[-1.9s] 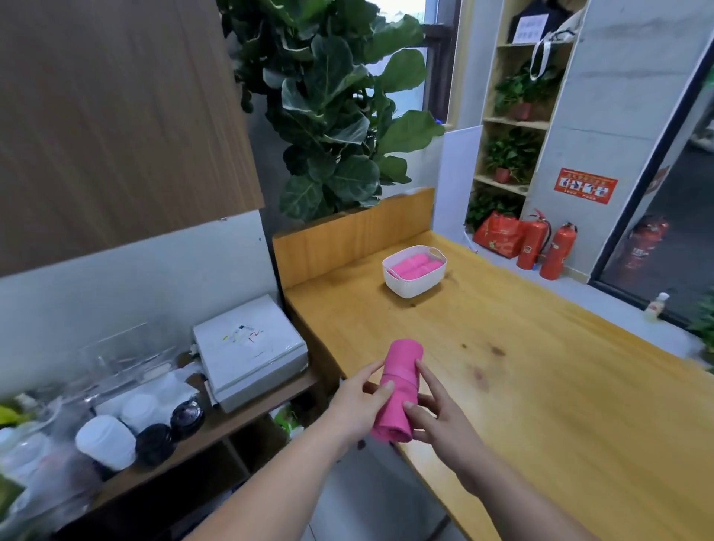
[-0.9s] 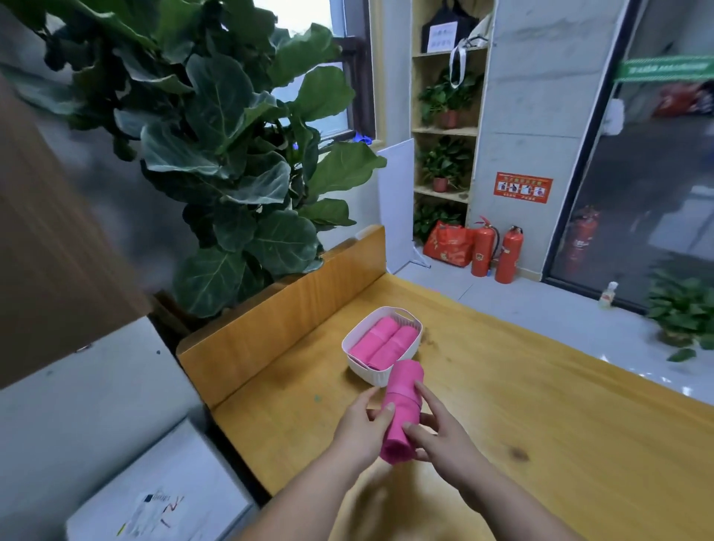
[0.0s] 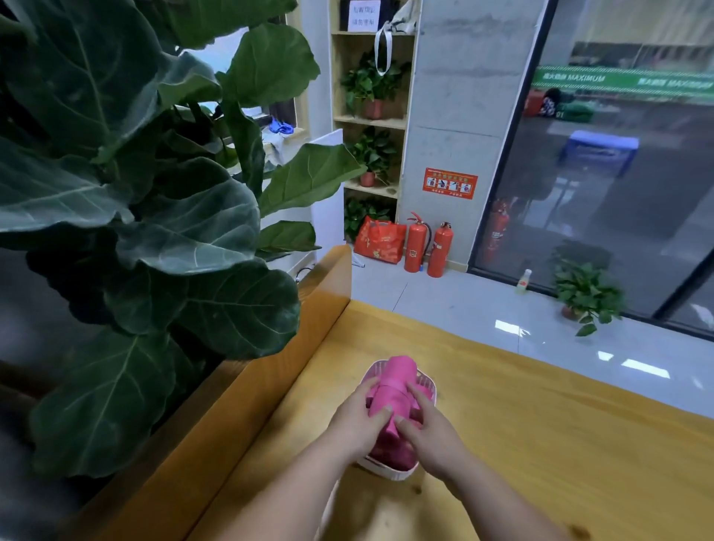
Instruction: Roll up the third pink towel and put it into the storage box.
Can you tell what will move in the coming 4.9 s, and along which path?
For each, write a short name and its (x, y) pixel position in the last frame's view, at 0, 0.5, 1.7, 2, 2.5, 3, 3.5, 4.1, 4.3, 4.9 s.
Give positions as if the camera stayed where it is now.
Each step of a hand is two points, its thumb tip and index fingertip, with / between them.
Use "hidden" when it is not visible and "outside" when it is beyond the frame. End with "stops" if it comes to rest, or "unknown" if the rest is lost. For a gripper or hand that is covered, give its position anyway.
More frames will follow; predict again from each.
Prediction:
left hand: (392, 409)/(385, 381) (390, 421)/(385, 379) (501, 500)/(476, 433) outside outside unknown
right hand: (395, 421)/(405, 381) (389, 429)/(404, 387) (522, 522)/(545, 464) outside outside unknown

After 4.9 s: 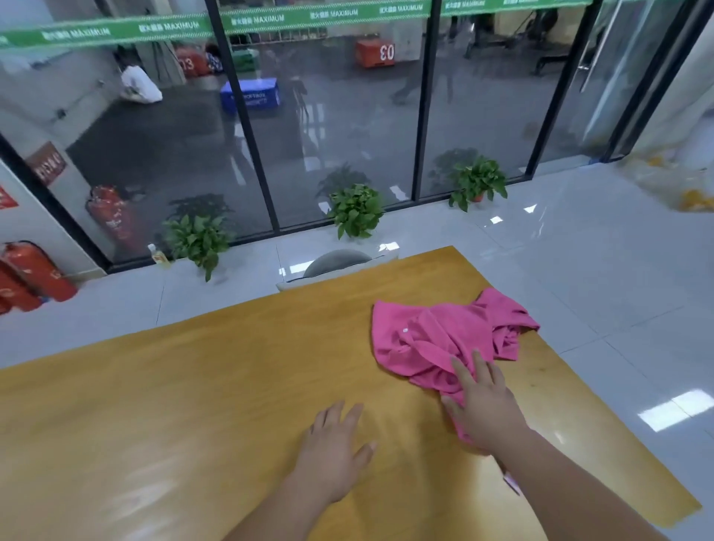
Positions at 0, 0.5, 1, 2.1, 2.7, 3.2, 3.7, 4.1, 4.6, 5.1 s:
large loose pink towel: (452, 340) (441, 346) (356, 396) outside outside outside (138, 410) (212, 415) (202, 427) (199, 378)
left hand: (374, 439)/(358, 400) (364, 437)/(349, 399) (345, 434)/(338, 389) outside outside outside (84, 323)/(98, 319) (198, 389)/(195, 356) (161, 467)/(175, 439) (136, 346)/(120, 321)
right hand: (444, 395)/(457, 354) (421, 399)/(432, 362) (358, 482)/(348, 435) outside outside (198, 416)/(179, 424) (284, 285)/(293, 292) (296, 331)/(299, 303) (291, 412)/(302, 392) (305, 359)/(316, 340)

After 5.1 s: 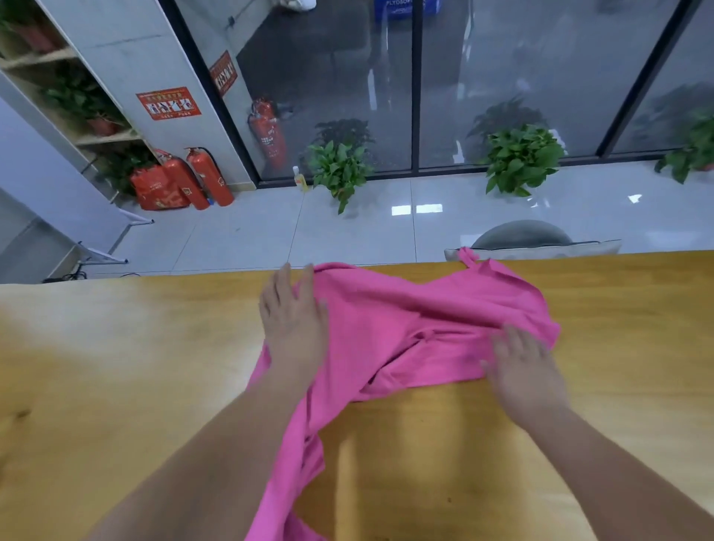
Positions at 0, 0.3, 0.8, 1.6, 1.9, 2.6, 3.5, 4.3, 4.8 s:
large loose pink towel: (363, 346) (354, 366) (340, 378) (297, 400) (296, 404) (303, 413) (275, 461) (306, 515) outside
left hand: (317, 303)/(305, 271) (332, 440)/(319, 406) (282, 339)/(285, 326) (193, 469)/(203, 431) (307, 498)/(303, 456) (329, 501)/(331, 448) outside/(253, 539) outside outside
right hand: (486, 364)/(498, 341) (443, 427)/(447, 408) (537, 365)/(536, 355) (431, 500)/(412, 462) (464, 501)/(451, 485) (448, 485)/(455, 434) outside outside outside

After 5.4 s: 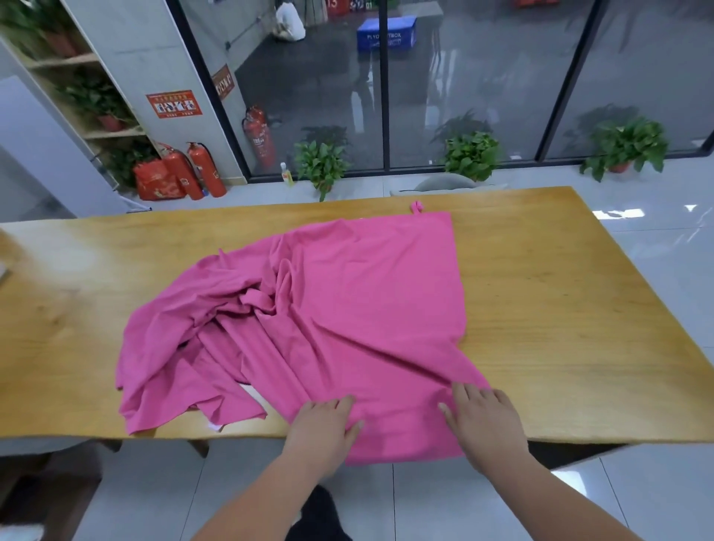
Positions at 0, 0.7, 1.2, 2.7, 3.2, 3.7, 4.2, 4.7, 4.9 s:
large loose pink towel: (307, 329) (303, 297) (320, 276) (322, 277) (327, 298) (344, 300) (317, 296) (262, 298) (251, 302)
left hand: (362, 418)/(354, 396) (316, 289)/(309, 276) (314, 261)/(295, 243) (331, 339)/(331, 311) (329, 389)/(329, 357) (284, 398)/(274, 372) (188, 406)/(174, 381) (107, 425)/(108, 397) (82, 423)/(88, 407)
right hand: (445, 407)/(463, 404) (405, 294)/(421, 277) (411, 262)/(435, 246) (407, 326)/(429, 319) (444, 355)/(464, 329) (373, 375)/(387, 351) (266, 392)/(292, 366) (230, 406)/(244, 374) (248, 395)/(248, 388)

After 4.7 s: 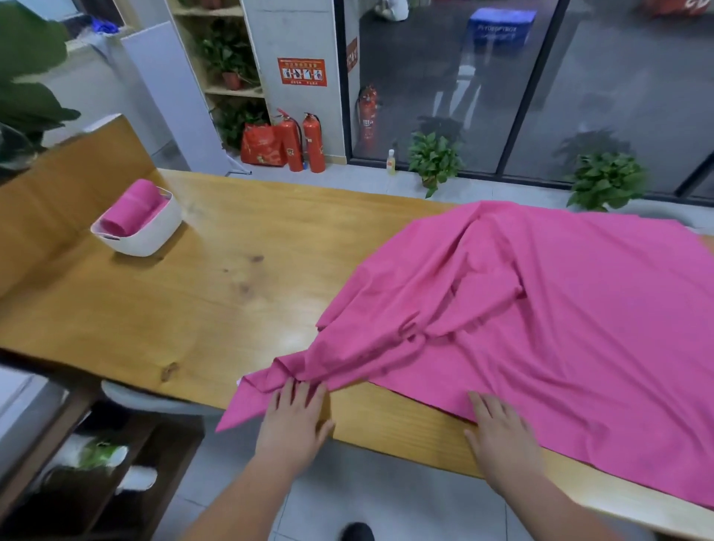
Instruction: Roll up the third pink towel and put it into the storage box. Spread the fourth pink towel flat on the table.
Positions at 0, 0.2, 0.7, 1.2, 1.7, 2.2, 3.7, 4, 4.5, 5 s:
large loose pink towel: (519, 323) (506, 325) (490, 331) (483, 323) (455, 326) (439, 311) (433, 282) (417, 275) (399, 274) (390, 256)
left hand: (331, 423)/(320, 389) (293, 411)/(296, 394) (326, 409)/(332, 377) (281, 308)/(266, 275) (287, 380)/(277, 357) (311, 301)/(302, 279) (309, 228)/(307, 211) (310, 265)/(316, 245) (288, 250)/(289, 233) (287, 219)/(282, 215)
right hand: (463, 437)/(471, 401) (486, 430)/(484, 421) (451, 418)/(456, 403) (409, 423)/(422, 408) (376, 430)/(383, 411) (374, 337)/(383, 319) (357, 302)/(378, 311) (337, 292)/(359, 307) (329, 293)/(350, 292) (345, 240)/(363, 231)

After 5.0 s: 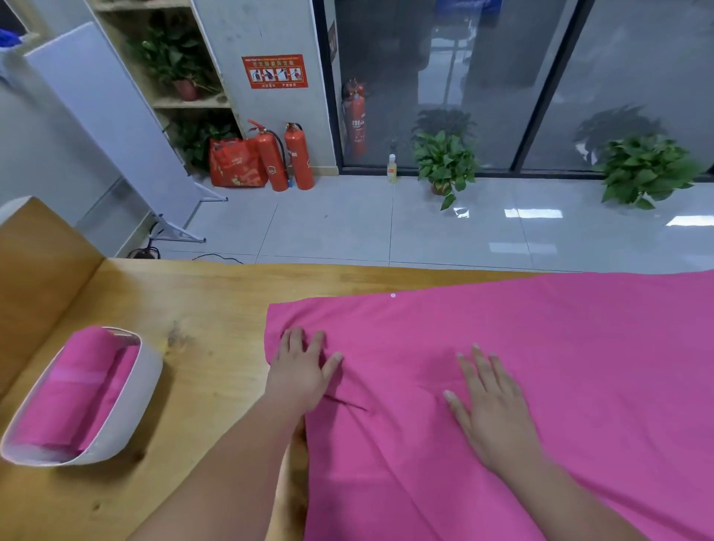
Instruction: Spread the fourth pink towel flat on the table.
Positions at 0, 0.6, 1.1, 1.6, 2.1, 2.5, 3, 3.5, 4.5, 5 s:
large loose pink towel: (519, 402) (464, 382) (451, 387) (470, 430) (483, 450) (483, 457) (509, 468) (503, 452) stops
left hand: (338, 352)/(320, 331) (328, 301)/(307, 268) (288, 433)/(261, 396) outside/(236, 540) outside outside outside outside outside outside
right hand: (449, 392)/(462, 357) (418, 331)/(440, 303) (427, 371)/(441, 338) outside/(439, 527) outside outside outside outside outside outside

